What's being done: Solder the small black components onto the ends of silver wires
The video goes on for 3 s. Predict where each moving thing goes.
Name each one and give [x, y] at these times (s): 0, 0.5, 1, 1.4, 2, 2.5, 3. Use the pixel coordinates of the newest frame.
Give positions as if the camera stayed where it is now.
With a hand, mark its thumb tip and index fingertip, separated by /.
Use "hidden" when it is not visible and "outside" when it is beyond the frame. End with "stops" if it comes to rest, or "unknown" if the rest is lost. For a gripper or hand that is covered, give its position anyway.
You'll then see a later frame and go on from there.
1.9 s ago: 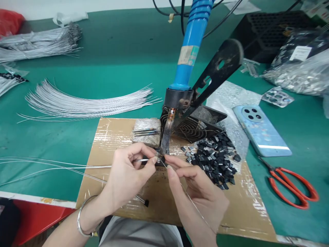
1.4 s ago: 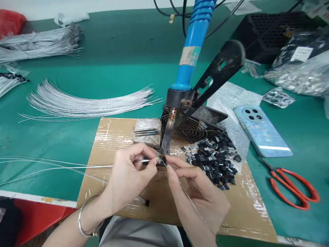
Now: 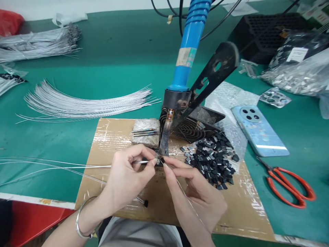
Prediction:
solder wire: [188, 199] [187, 199] [250, 190] [213, 203] [192, 195] [192, 198] [192, 200]
left hand: [155, 162]/[154, 166] [155, 161]/[155, 167] [145, 171]/[144, 174] [147, 172]/[146, 175] [155, 161]/[153, 165] stops
right hand: [167, 170]/[166, 176] [167, 170]/[166, 176] [262, 180]/[225, 171] [203, 182]/[183, 178] [179, 171]/[176, 182] [176, 173]/[177, 185] [176, 175]/[177, 187]

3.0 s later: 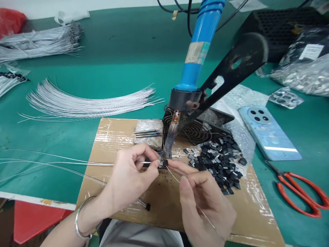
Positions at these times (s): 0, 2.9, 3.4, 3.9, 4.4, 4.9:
silver wire pair with black component: [97, 164] [76, 175] stops
solder wire: [198, 207] hidden hidden [226, 195] [185, 219] [187, 220]
silver wire pair: hidden [95, 109] [91, 111] [75, 112] [71, 153] [81, 160]
left hand: [159, 162]/[156, 166] [113, 110]/[112, 105] [116, 110]/[115, 104] [100, 102]/[99, 107] [112, 179]/[106, 180] [124, 181]/[118, 185]

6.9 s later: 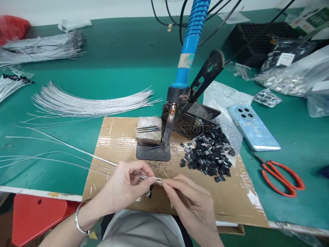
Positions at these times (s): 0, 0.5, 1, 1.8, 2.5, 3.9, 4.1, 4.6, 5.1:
solder wire: [189, 202] [211, 204] [190, 196] [192, 194] [191, 191] [188, 194] [189, 194] [192, 193] [193, 191]
silver wire pair: [98, 158] [97, 159] [98, 160] [98, 161] [97, 161] [96, 169] [96, 169] [97, 166] [97, 165]
left hand: [155, 178]/[150, 184] [154, 176]/[149, 182] [158, 177]/[152, 184] [157, 177]/[153, 187] [157, 178]/[153, 187] [154, 170]/[154, 178] [153, 173]/[154, 182] [153, 174]/[155, 183] [153, 175]/[155, 184]
right hand: [165, 185]/[157, 184] [189, 181]/[180, 179] [165, 181]/[160, 178] [166, 180]/[161, 182] [168, 180]/[161, 183] [162, 176]/[159, 175] [164, 175]/[160, 175] [166, 177]/[162, 181] [168, 177]/[162, 181]

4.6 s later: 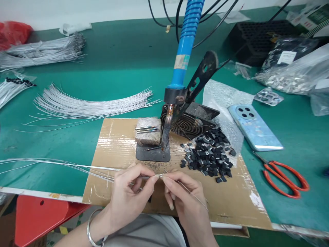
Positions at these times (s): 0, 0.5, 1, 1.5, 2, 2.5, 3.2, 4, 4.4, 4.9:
solder wire: [192, 194] [192, 192] [190, 195] [189, 193] [188, 194] [215, 193] [203, 204] [197, 190] [193, 190] [193, 190]
silver wire pair: [97, 167] [97, 166] [97, 169] [97, 171] [97, 172] [98, 170] [99, 167] [100, 161] [102, 159] [103, 159]
small black component: hidden hidden hidden hidden [183, 164] [184, 162] [183, 161] [167, 168] [163, 167] [163, 168]
left hand: [152, 175]/[154, 184] [153, 176]/[154, 185] [153, 175]/[153, 185] [155, 175]/[155, 185] [156, 174]/[154, 184] [152, 170]/[154, 171] [153, 168]/[154, 173] [152, 165]/[153, 171] [159, 167]/[158, 172] [160, 167]/[159, 174]
right hand: [165, 178]/[161, 182] [167, 178]/[162, 182] [165, 177]/[161, 182] [166, 177]/[162, 183] [166, 178]/[162, 177] [188, 163]/[187, 161] [184, 165]/[184, 165] [168, 167]/[165, 167] [165, 164]/[162, 164] [165, 165]/[162, 166]

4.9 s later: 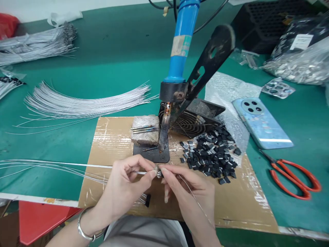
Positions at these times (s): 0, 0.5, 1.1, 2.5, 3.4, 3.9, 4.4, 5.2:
silver wire pair: [94, 165] [95, 163] [95, 156] [95, 153] [94, 153] stops
small black component: [161, 174] [161, 168] [161, 160] [161, 154] stops
left hand: [158, 171]/[157, 179] [156, 166]/[156, 172] [157, 159]/[157, 164] [156, 153]/[155, 158] stops
right hand: [163, 169]/[160, 170] [187, 175]/[181, 164] [176, 169]/[179, 184] [175, 163]/[179, 179] [174, 165]/[177, 178] [173, 166]/[176, 178] stops

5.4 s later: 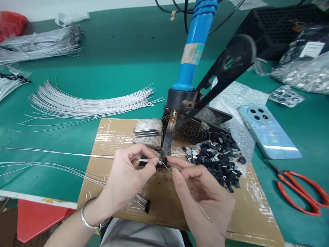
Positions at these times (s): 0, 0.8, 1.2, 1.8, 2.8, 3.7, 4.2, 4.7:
right hand: [174, 171]/[177, 184] [173, 172]/[176, 184] [173, 171]/[176, 184] [173, 171]/[176, 184] [172, 170]/[173, 181] [171, 171]/[172, 181] stops

